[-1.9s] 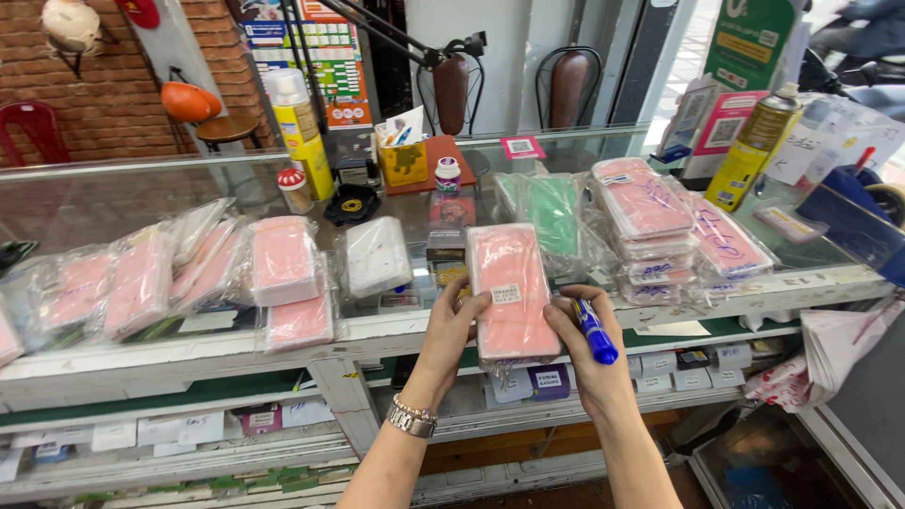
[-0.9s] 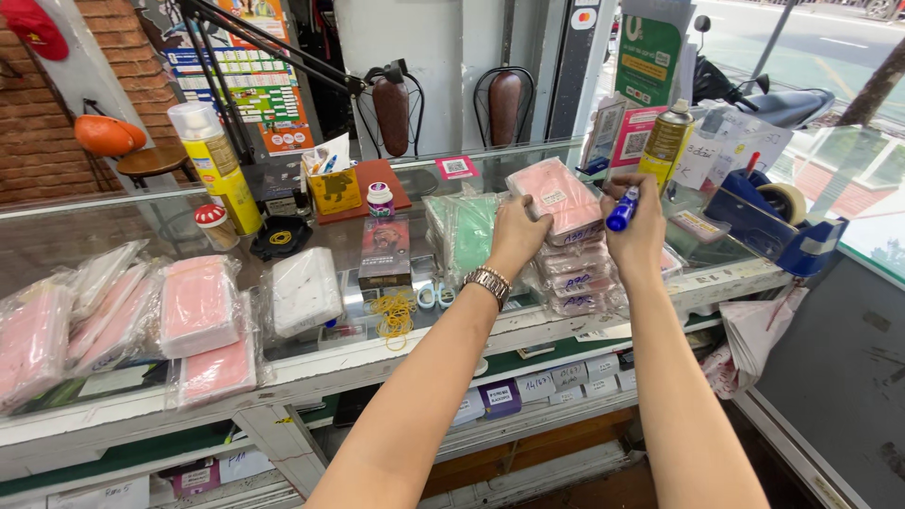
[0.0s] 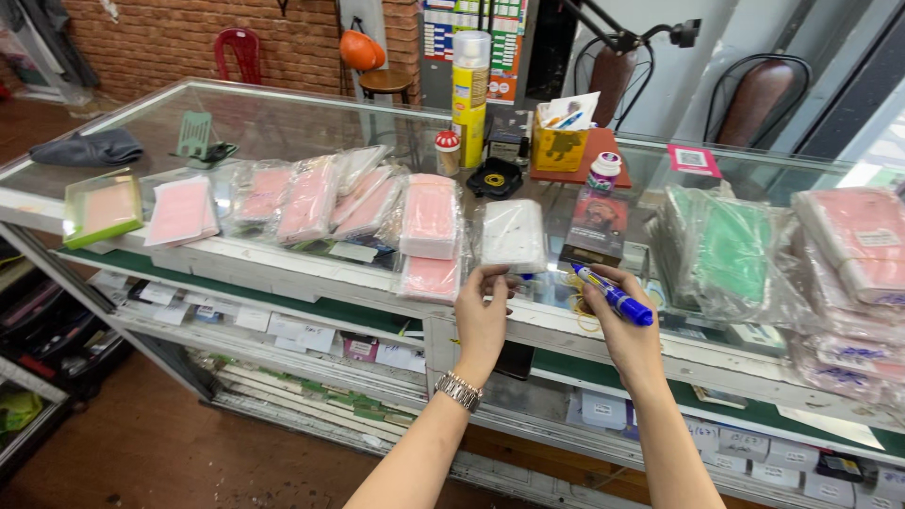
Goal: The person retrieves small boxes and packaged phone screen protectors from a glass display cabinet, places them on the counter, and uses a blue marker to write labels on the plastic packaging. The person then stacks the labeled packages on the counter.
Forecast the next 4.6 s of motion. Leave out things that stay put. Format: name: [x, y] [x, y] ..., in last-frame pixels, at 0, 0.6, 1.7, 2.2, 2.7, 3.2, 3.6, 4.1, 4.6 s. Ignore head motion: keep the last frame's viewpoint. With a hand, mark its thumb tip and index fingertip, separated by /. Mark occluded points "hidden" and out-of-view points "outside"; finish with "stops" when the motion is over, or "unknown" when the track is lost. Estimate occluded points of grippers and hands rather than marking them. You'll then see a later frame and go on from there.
blue marker: [614, 296] [599, 309] [591, 298] [551, 273] [554, 280] [573, 343] [538, 351] [539, 350] [554, 347]
pink screen protector pack with Reno 4 label: [430, 215] [430, 215] [425, 205] [468, 242] [491, 280] [493, 274] stops
left hand: [506, 278]/[510, 271] [542, 277]/[533, 260] [453, 230]/[420, 192] [424, 258]/[466, 246] [473, 280]/[489, 277] [475, 259]/[492, 259] stops
right hand: [589, 287]/[594, 271] [574, 295]/[576, 289] [573, 281]/[578, 269] [524, 261]/[535, 244] [521, 278]/[532, 257] [532, 328]/[542, 304] [505, 327]/[515, 318] [505, 325]/[514, 319] [515, 319]/[526, 317]

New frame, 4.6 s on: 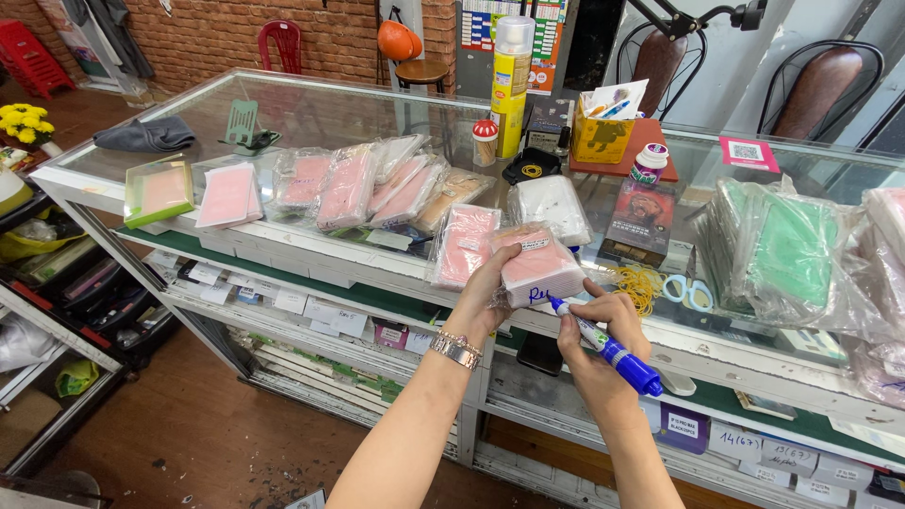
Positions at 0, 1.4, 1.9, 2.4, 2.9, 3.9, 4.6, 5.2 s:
blue marker: [605, 346] [736, 339] outside outside outside [532, 260] [566, 277] [581, 336]
pink screen protector pack with Reno 4 label: [537, 263] [597, 264] outside outside outside stops
pink screen protector pack with narrow label: [464, 246] [464, 246] [464, 246] [464, 246] [464, 246] [482, 242] [502, 244] [521, 249]
left hand: [513, 247]/[527, 248] [577, 250]/[583, 241] outside outside outside [463, 234]/[450, 230] [487, 257]/[484, 237] [496, 239]/[509, 246]
right hand: [563, 314]/[576, 314] [708, 306]/[712, 286] outside outside outside [511, 256]/[526, 237] [540, 270]/[557, 247] [541, 310]/[549, 297]

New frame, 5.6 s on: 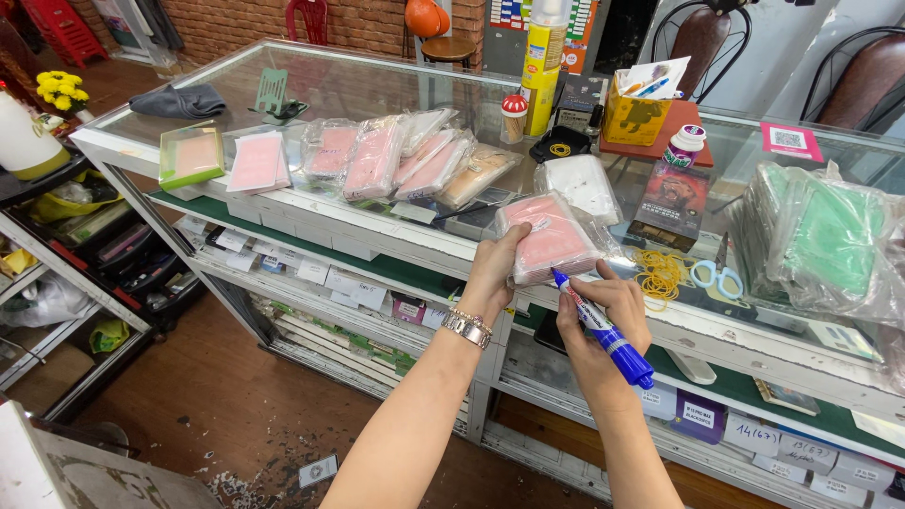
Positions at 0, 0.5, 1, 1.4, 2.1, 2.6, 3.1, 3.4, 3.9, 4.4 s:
blue marker: [604, 331] [610, 330] [620, 325] [625, 322] [755, 285] outside outside outside outside [765, 359]
pink screen protector pack with narrow label: [546, 238] [547, 237] [546, 236] [543, 237] [618, 224] outside outside outside outside outside
left hand: [526, 226]/[536, 234] [526, 225]/[537, 236] [527, 226]/[536, 235] [524, 225]/[532, 236] [596, 211]/[601, 219] outside outside outside outside [686, 284]/[697, 281]
right hand: [561, 290]/[574, 287] [569, 292]/[579, 290] [578, 286]/[588, 283] [582, 283]/[592, 280] [729, 246]/[737, 224] outside outside outside outside [738, 319]/[750, 302]

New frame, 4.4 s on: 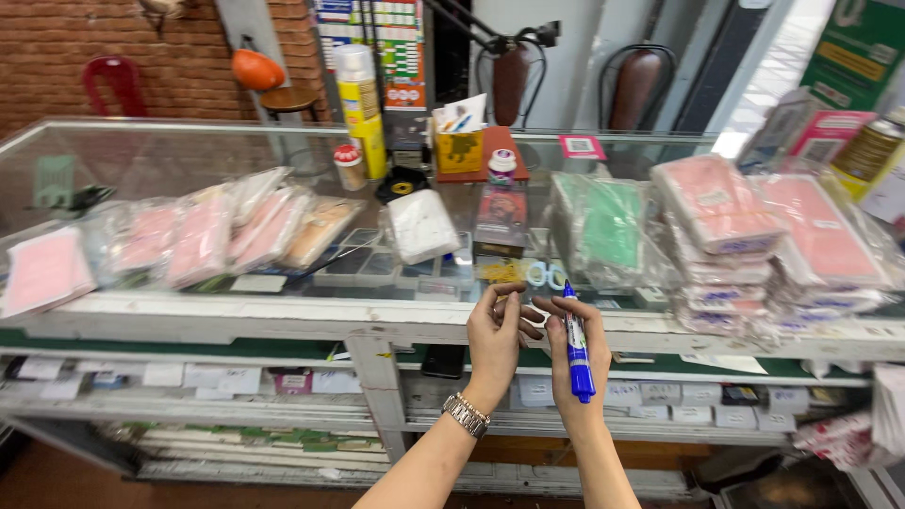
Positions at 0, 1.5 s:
blue marker: [577, 345] [490, 269]
left hand: [515, 295]/[525, 290] [411, 263]/[403, 244]
right hand: [551, 317]/[558, 300] [465, 261]/[479, 242]

